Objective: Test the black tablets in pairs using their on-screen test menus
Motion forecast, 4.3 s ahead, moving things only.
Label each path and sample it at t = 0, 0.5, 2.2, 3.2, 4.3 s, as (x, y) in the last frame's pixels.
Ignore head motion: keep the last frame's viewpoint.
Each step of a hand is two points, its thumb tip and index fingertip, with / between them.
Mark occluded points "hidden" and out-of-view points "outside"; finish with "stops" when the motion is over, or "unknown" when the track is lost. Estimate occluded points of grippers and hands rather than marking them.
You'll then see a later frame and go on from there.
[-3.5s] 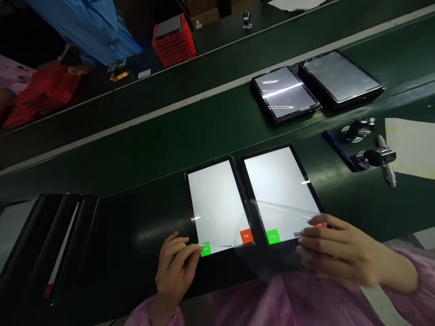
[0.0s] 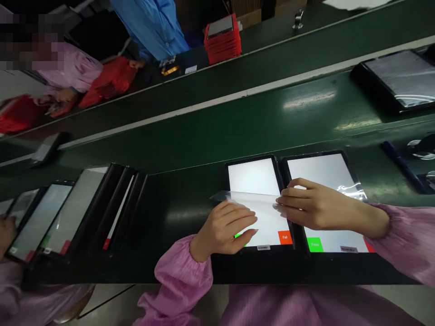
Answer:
clear screen film: (250, 204) (251, 228) (248, 158) (258, 205) (258, 205)
left hand: (254, 227)/(258, 223) (229, 249)/(242, 259) unknown
right hand: (283, 209)/(278, 212) (274, 251)/(271, 250) (258, 155)/(262, 157) (324, 263)/(296, 247) (363, 246)/(386, 216)

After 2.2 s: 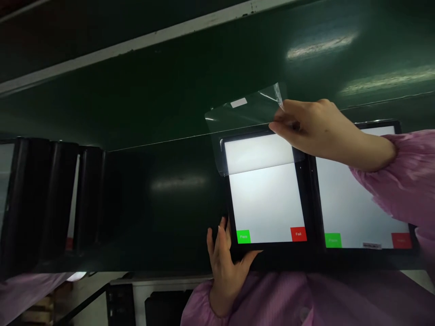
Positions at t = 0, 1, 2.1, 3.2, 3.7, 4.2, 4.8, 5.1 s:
black tablet: (360, 190) (360, 190) (360, 190) (353, 184) (350, 186) (350, 190) (353, 193) (353, 193)
clear screen film: (251, 129) (268, 197) stops
right hand: (272, 125)/(276, 128) (355, 273)/(334, 270) (386, 241)/outside (422, 86)/(349, 124) (406, 91)/(350, 122) (403, 93)/(355, 124) (372, 239)/(355, 237) (364, 263)/(342, 247)

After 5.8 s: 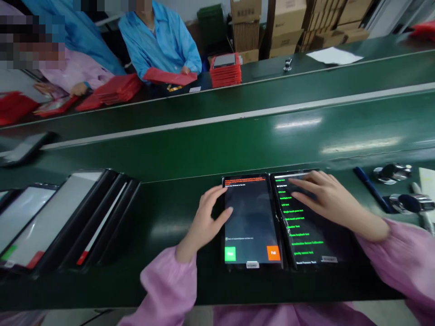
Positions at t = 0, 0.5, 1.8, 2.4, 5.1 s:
black tablet: (249, 222) (249, 222) (244, 223) (240, 225) (266, 130)
left hand: (228, 207)/(225, 189) (226, 194)/(231, 186) (225, 173)/(226, 171) (235, 187)/(225, 173) unknown
right hand: (295, 194)/(288, 184) (291, 189)/(285, 186) (317, 166)/(310, 158) (319, 184)/(314, 161) unknown

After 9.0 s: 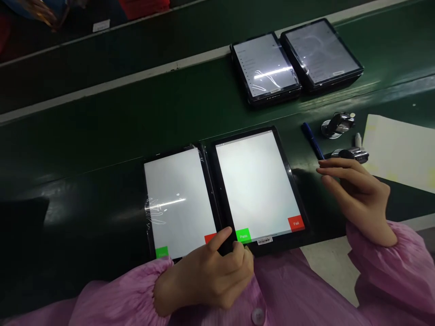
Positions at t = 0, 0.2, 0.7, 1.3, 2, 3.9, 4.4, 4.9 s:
clear screen film: (258, 187) (258, 187) (245, 147) (256, 150) hidden hidden hidden (222, 142)
left hand: (245, 251)/(245, 257) (245, 256)/(247, 258) (209, 117)/(206, 124) (219, 130)/(216, 135) unknown
right hand: (319, 177)/(314, 175) (322, 187)/(317, 185) (293, 244)/(310, 200) (295, 225)/(307, 201) (300, 255)/(299, 186) (302, 246)/(289, 215) (349, 248)/(306, 221) (309, 144)/(286, 122)

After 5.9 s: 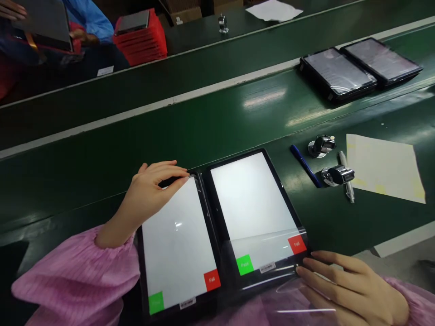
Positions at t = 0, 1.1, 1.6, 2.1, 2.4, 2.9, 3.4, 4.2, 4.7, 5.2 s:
black tablet: (179, 246) (179, 246) (179, 246) (179, 246) (179, 246) (197, 238) (187, 235) (178, 240) (202, 231) (200, 229)
clear screen film: (272, 267) (266, 209) stops
clear screen film: (179, 246) hidden hidden (191, 248) (151, 184) (138, 152) (131, 158) (134, 175) (146, 161) (145, 161)
right hand: (323, 303)/(295, 289) (230, 195)/(206, 184) unknown

